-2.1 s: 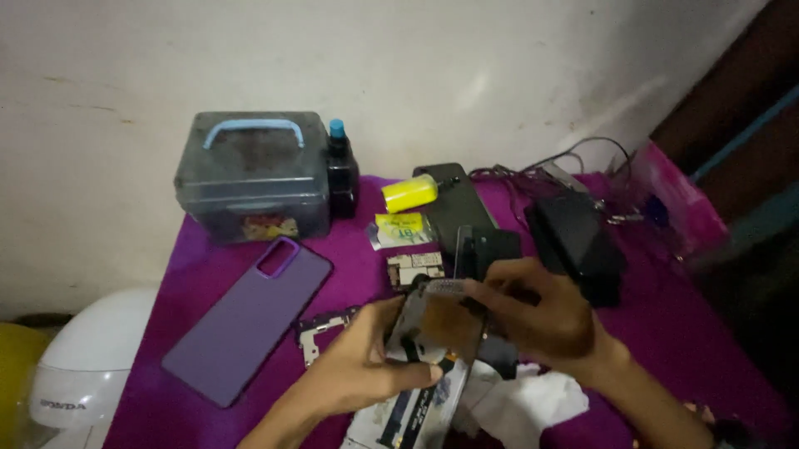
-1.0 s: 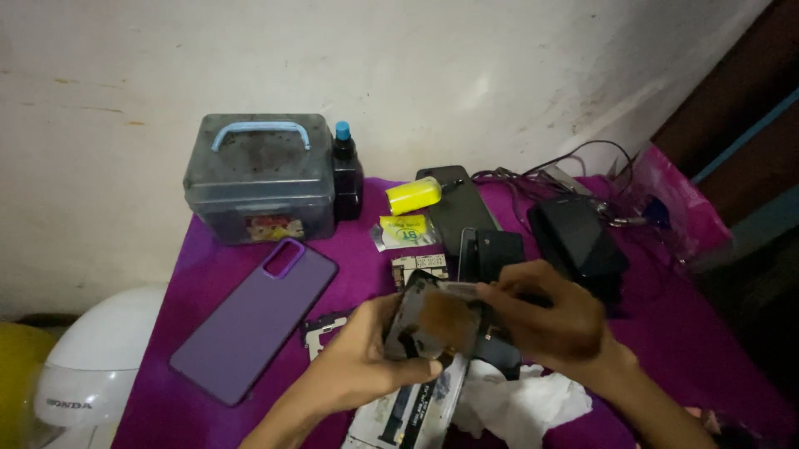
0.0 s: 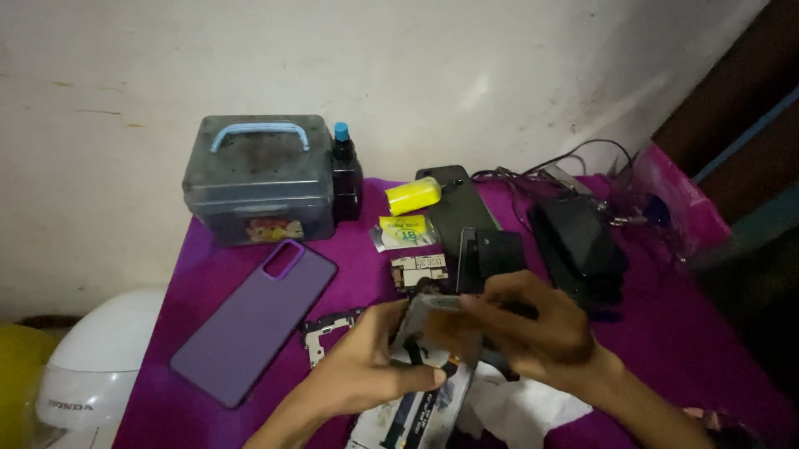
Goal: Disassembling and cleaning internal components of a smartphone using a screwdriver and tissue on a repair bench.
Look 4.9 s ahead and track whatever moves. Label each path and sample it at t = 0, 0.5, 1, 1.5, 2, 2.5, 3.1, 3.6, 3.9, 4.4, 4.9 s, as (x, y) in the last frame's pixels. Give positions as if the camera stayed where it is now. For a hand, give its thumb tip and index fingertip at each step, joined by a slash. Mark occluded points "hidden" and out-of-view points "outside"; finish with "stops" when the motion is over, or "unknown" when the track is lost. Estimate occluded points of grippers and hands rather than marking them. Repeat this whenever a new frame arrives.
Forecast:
opened smartphone frame with copper patch: (419, 378) (421, 380) (392, 354) (374, 335) (375, 337) (376, 336) (395, 331) (386, 332) (384, 343) (394, 352) (396, 355)
toothbrush with dark handle: (506, 311) (503, 310) (554, 236) (532, 237) stops
crumpled white tissue: (522, 408) (522, 408) (522, 408) (522, 408) (522, 408) (522, 408) (522, 408) (516, 391) (555, 360) (522, 262) (488, 276)
left hand: (442, 369)/(445, 321) (440, 375)/(428, 317) (413, 336)/(416, 303) (400, 316)/(392, 277) (399, 321)/(395, 280) (403, 319)/(398, 282) (410, 307)/(387, 252) (397, 309)/(395, 264) (408, 290)/(418, 288) (433, 306)/(429, 284) (430, 307)/(431, 292)
right hand: (474, 300)/(487, 304) (478, 322)/(458, 302) (549, 225)/(531, 195) (550, 312)/(537, 318) unknown

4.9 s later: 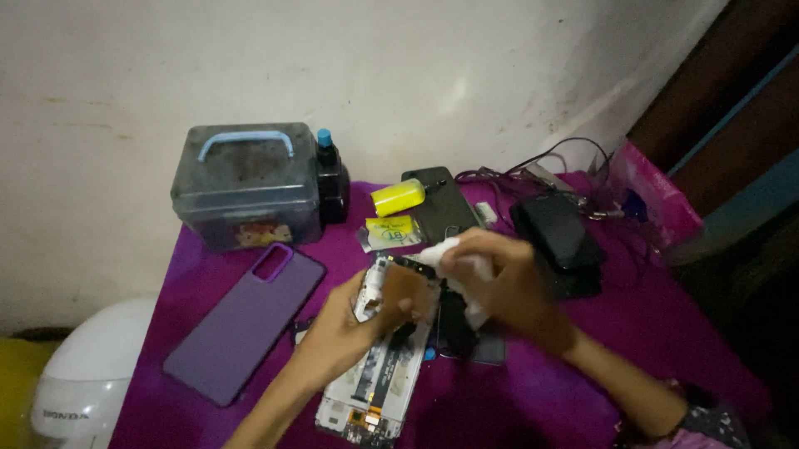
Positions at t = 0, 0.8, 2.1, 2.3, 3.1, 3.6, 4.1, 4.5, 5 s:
crumpled white tissue: (466, 271) (473, 272) (496, 260) (479, 284) (497, 274) (503, 271) (492, 292) (489, 292) (502, 285)
left hand: (412, 302)/(415, 289) (414, 301)/(413, 302) (419, 312)/(414, 302) (422, 308)/(415, 302) (421, 311)/(421, 307) (420, 311)/(421, 310) (413, 302)/(421, 290) (419, 320)/(422, 299) (422, 325)/(424, 309)
right hand: (446, 264)/(446, 262) (454, 265)/(452, 253) (447, 301)/(436, 281) (449, 285)/(443, 275) (435, 296)/(446, 308) (443, 315)/(444, 316) (433, 316)/(438, 312) (437, 327)/(432, 315) (444, 323)/(445, 311)

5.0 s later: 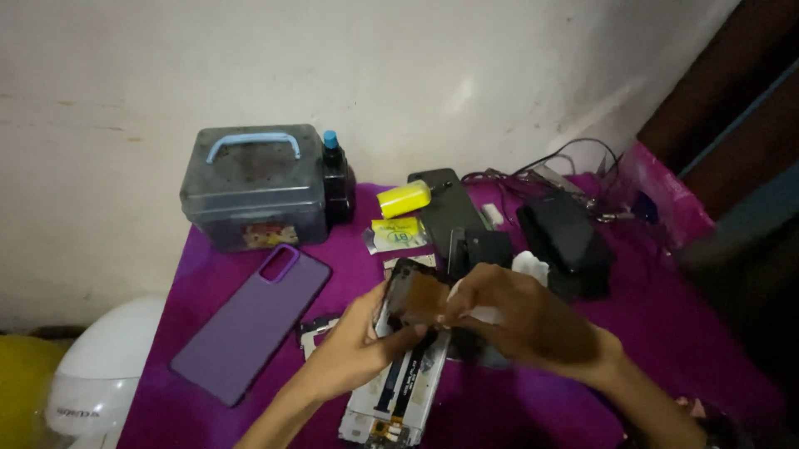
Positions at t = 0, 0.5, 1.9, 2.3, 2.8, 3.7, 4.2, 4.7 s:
opened smartphone frame with copper patch: (398, 354) (395, 368) (400, 377) stops
crumpled white tissue: (506, 287) (495, 298) (496, 279) (503, 289) (503, 285) (512, 289) (520, 284) (487, 314)
left hand: (425, 327)/(427, 310) (429, 343)/(435, 313) (436, 349)/(436, 331) (432, 348)/(438, 325) (436, 350)/(433, 337) (435, 348)/(435, 325) (433, 348)/(438, 317) (432, 347)/(433, 322)
right hand: (447, 325)/(448, 312) (447, 332)/(445, 321) (419, 334)/(454, 328) (431, 325)/(431, 311) (426, 315)/(454, 310) (434, 311)/(440, 299) (430, 311)/(439, 308) (436, 332)/(444, 325)

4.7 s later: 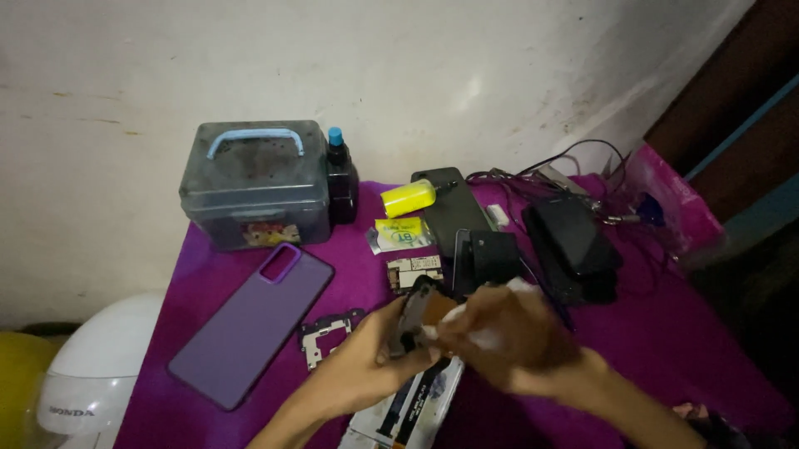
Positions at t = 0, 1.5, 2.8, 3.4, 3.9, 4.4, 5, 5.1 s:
opened smartphone frame with copper patch: (406, 375) (408, 368) (405, 363) (412, 386) (371, 318) (367, 303) (376, 312) (377, 311)
toothbrush with dark handle: (528, 268) (528, 268) (528, 268) (528, 268) (528, 268) (536, 264) (563, 233) (567, 204)
crumpled white tissue: (496, 317) (502, 294) (512, 306) (499, 283) (608, 357) (501, 386) stops
left hand: (439, 349)/(440, 324) (437, 339)/(441, 316) (436, 335)/(442, 315) (450, 354)/(450, 325) (381, 284)/(376, 256) (347, 250)/(362, 249) (339, 244)/(382, 249) (344, 246)/(383, 250)
right hand: (443, 334)/(451, 327) (455, 310)/(479, 293) (468, 325)/(484, 312) (450, 297)/(454, 282) (582, 348)/(576, 322) (535, 261)/(540, 247) (570, 253)/(562, 225) (576, 234)/(565, 208)

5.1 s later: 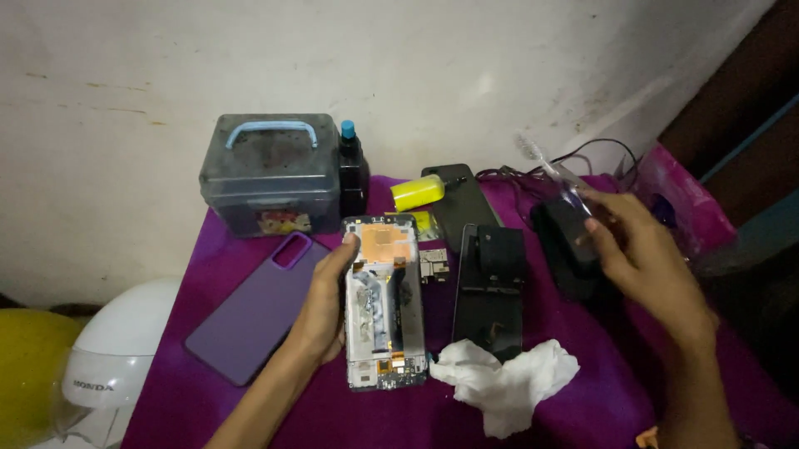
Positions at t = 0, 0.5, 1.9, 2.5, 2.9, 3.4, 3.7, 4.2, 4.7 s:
opened smartphone frame with copper patch: (385, 302) (382, 320) (377, 347) (374, 352) (370, 353) (376, 351) stops
toothbrush with dark handle: (576, 202) (495, 274) (478, 294) (473, 307) (465, 310) (472, 303) (465, 308) (471, 323) (468, 337)
left hand: (355, 238)/(392, 244) (373, 247)/(383, 250) (412, 307)/(418, 290) (411, 313)/(410, 282) (407, 315)/(414, 292) (410, 313)/(407, 277) (415, 314)/(422, 298) (418, 315)/(421, 291) (417, 315)/(421, 300)
right hand: (584, 232)/(574, 207) (513, 282)/(496, 267) (507, 288)/(475, 278) (500, 309)/(468, 288) (501, 307)/(465, 294) (499, 309)/(470, 269) (498, 313)/(464, 301) (508, 316)/(463, 308) (509, 312)/(467, 314)

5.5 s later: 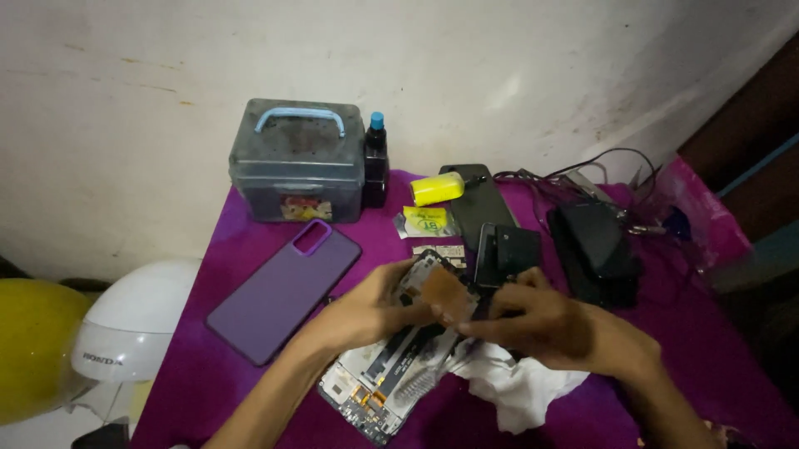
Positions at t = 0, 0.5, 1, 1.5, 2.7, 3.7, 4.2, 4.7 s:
opened smartphone frame with copper patch: (399, 345) (402, 342) (398, 342) (400, 336) (398, 287) (416, 287) (430, 285) (434, 288)
toothbrush with dark handle: (466, 343) (458, 338) (471, 333) (461, 340) (479, 292) (484, 308) (503, 282) (500, 262)
left hand: (442, 310)/(446, 292) (441, 309)/(444, 291) (439, 302)/(416, 262) (441, 297)/(441, 278) (404, 242)/(385, 215) (397, 239)/(397, 212) (430, 292)/(406, 217) (433, 294)/(413, 220)
right hand: (517, 319)/(466, 320) (510, 322)/(458, 324) (520, 312)/(465, 319) (502, 316)/(462, 319) (503, 311)/(492, 309) (519, 311)/(487, 286) (531, 293)/(506, 263) (528, 286)/(507, 251)

